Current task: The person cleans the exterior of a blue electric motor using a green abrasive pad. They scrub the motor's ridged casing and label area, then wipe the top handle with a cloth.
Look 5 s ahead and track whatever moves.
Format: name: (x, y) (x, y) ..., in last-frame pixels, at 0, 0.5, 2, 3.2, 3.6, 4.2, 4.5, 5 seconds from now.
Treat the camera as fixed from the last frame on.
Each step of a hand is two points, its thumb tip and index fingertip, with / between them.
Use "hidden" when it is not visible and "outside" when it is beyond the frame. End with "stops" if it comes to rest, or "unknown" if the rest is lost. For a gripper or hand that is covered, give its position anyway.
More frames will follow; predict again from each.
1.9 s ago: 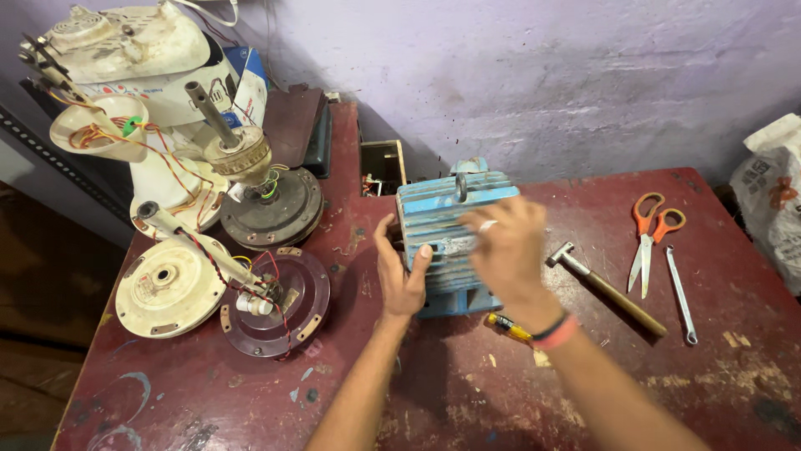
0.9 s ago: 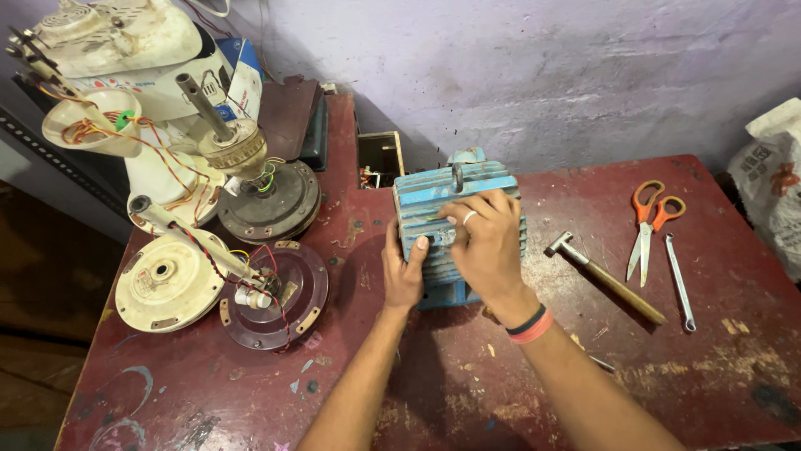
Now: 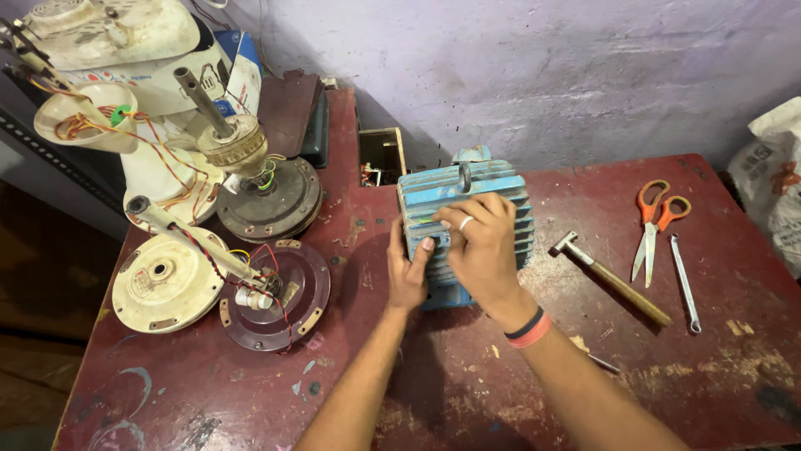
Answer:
green abrasive pad: (427, 220) (447, 219) (465, 212) (479, 209) (411, 221) (426, 222) (460, 227) (454, 228)
left hand: (430, 238)/(418, 212) (431, 238)/(419, 210) (430, 237)/(422, 215) (429, 237)/(421, 214) (429, 236)/(423, 214) (433, 235)/(420, 212) (450, 252)/(433, 224) (421, 248)/(438, 226)
right hand: (458, 225)/(440, 218) (472, 217)/(458, 216) (490, 214)/(474, 211) (502, 211)/(487, 207) (444, 228)/(433, 221) (451, 225)/(443, 221) (488, 235)/(475, 225) (510, 243)/(517, 233)

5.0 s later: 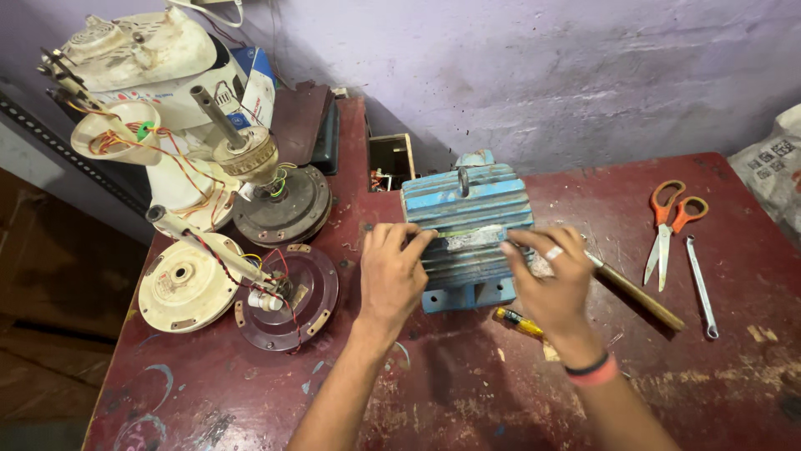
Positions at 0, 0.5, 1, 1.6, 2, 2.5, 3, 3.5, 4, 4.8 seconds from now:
green abrasive pad: (451, 233) (481, 229) (497, 224) (469, 226) (476, 227) (501, 227) (526, 226) (552, 226) (526, 222) (519, 223)
left hand: (419, 253)/(435, 230) (459, 243)/(473, 229) (480, 237)/(487, 223) (455, 235)/(463, 228) (464, 233)/(471, 225) (503, 226)/(515, 219) (524, 226)/(529, 218) (552, 237)/(560, 223) (481, 213)/(476, 199) (422, 191)/(411, 185)
right hand: (508, 247)/(514, 237) (532, 259)/(534, 256) (526, 258)/(533, 261) (522, 260)/(528, 270) (522, 262)/(531, 270) (520, 262)/(530, 272) (520, 264)/(531, 274) (568, 223)/(550, 231) (546, 228)/(544, 215) (546, 230)/(519, 222)

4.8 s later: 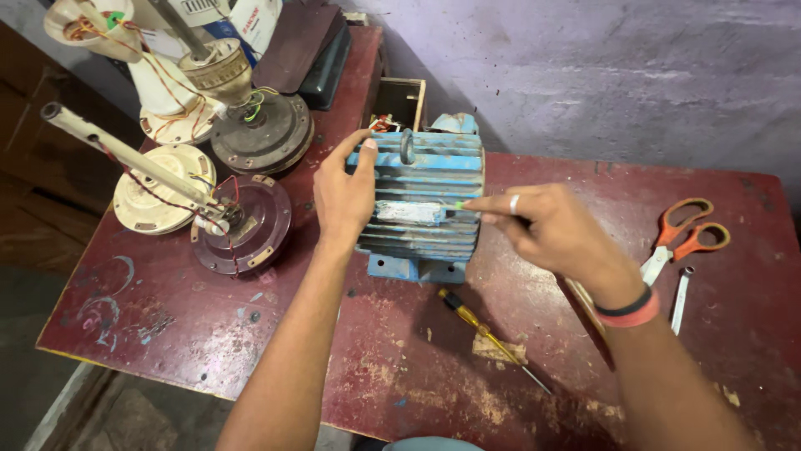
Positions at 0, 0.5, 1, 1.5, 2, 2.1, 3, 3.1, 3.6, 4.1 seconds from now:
green abrasive pad: (459, 205) (450, 204) (461, 203) (447, 204) (462, 204) (444, 203) (450, 204) (455, 202) (458, 201) (444, 215)
right hand: (489, 221)/(457, 204) (487, 215)/(462, 203) (487, 217)/(463, 210) (479, 210)/(454, 195) (483, 208)/(464, 198) (478, 210)/(458, 197) (474, 214)/(457, 203) (473, 211)/(457, 203) (473, 216)/(458, 202) (466, 228)/(451, 212)

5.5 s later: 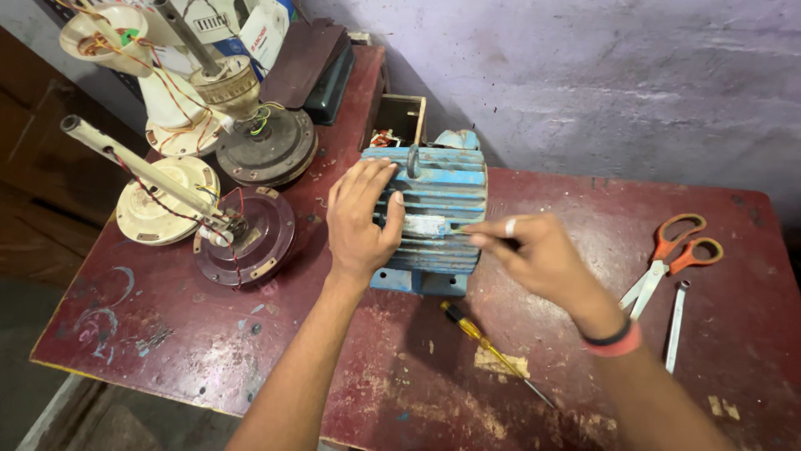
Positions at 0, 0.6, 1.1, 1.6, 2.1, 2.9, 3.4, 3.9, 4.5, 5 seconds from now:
green abrasive pad: (468, 232) (477, 233) (493, 236) (476, 230) (467, 229) (504, 230) (415, 235) (378, 243) (383, 247) (353, 237)
left hand: (397, 196)/(391, 167) (395, 198)/(391, 169) (394, 198)/(391, 170) (394, 197)/(392, 170) (393, 197)/(390, 170) (390, 206)/(392, 177) (364, 249)/(349, 222) (334, 258)/(327, 226) (335, 252)/(342, 237) (333, 243)/(342, 229)
right hand: (478, 240)/(469, 228) (492, 242)/(487, 232) (487, 242)/(486, 222) (491, 233)/(489, 230) (490, 231)/(490, 232) (514, 225)/(513, 218) (415, 235)/(419, 225) (379, 236)/(386, 236) (440, 254)/(456, 238) (524, 274)/(538, 285)

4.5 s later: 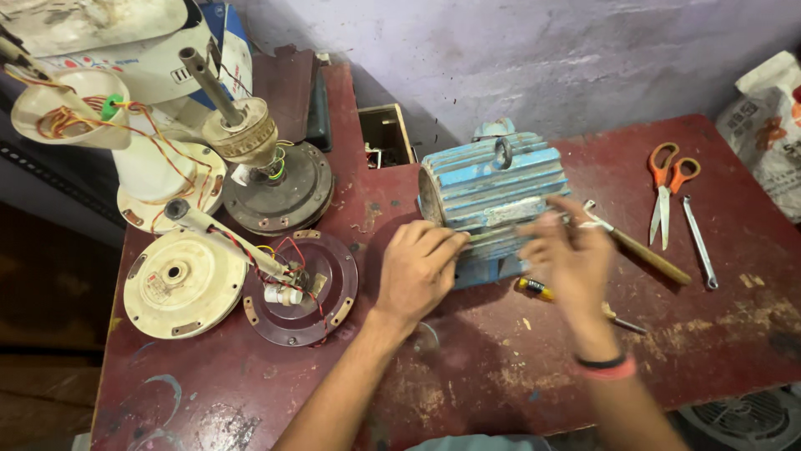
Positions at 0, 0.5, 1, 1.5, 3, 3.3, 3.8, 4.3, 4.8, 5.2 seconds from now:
green abrasive pad: (493, 233) (472, 231) (455, 228) (462, 226) (453, 229) (471, 225) (466, 229) (456, 230) (449, 224) (464, 221)
left hand: (453, 254)/(466, 235) (451, 246)/(460, 228) (438, 243)/(446, 227) (445, 243)/(463, 221) (440, 239)/(449, 229) (457, 234)/(465, 223) (448, 236)/(455, 225) (446, 234)/(454, 223) (444, 232)/(443, 222) (458, 229)/(454, 221)
right hand: (545, 221)/(547, 204) (570, 226)/(581, 232) (572, 219)/(581, 227) stops

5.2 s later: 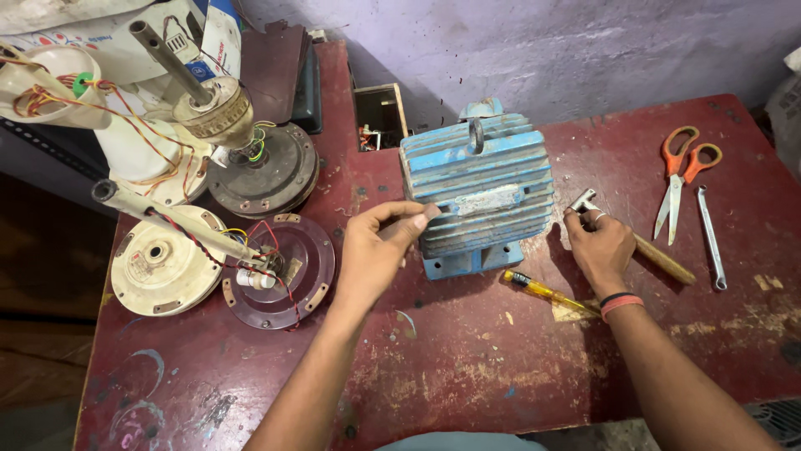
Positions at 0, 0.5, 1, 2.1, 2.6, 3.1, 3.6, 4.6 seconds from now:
green abrasive pad: (434, 210) (437, 219) (432, 211) (434, 212) (457, 211) (447, 208) (434, 216) (438, 211)
left hand: (427, 219)/(425, 209) (430, 234)/(423, 214) (421, 217)/(419, 209) (429, 215)/(428, 210) (443, 213)/(444, 211) (440, 209)/(439, 205) (430, 215)/(432, 213) (421, 219)/(432, 212)

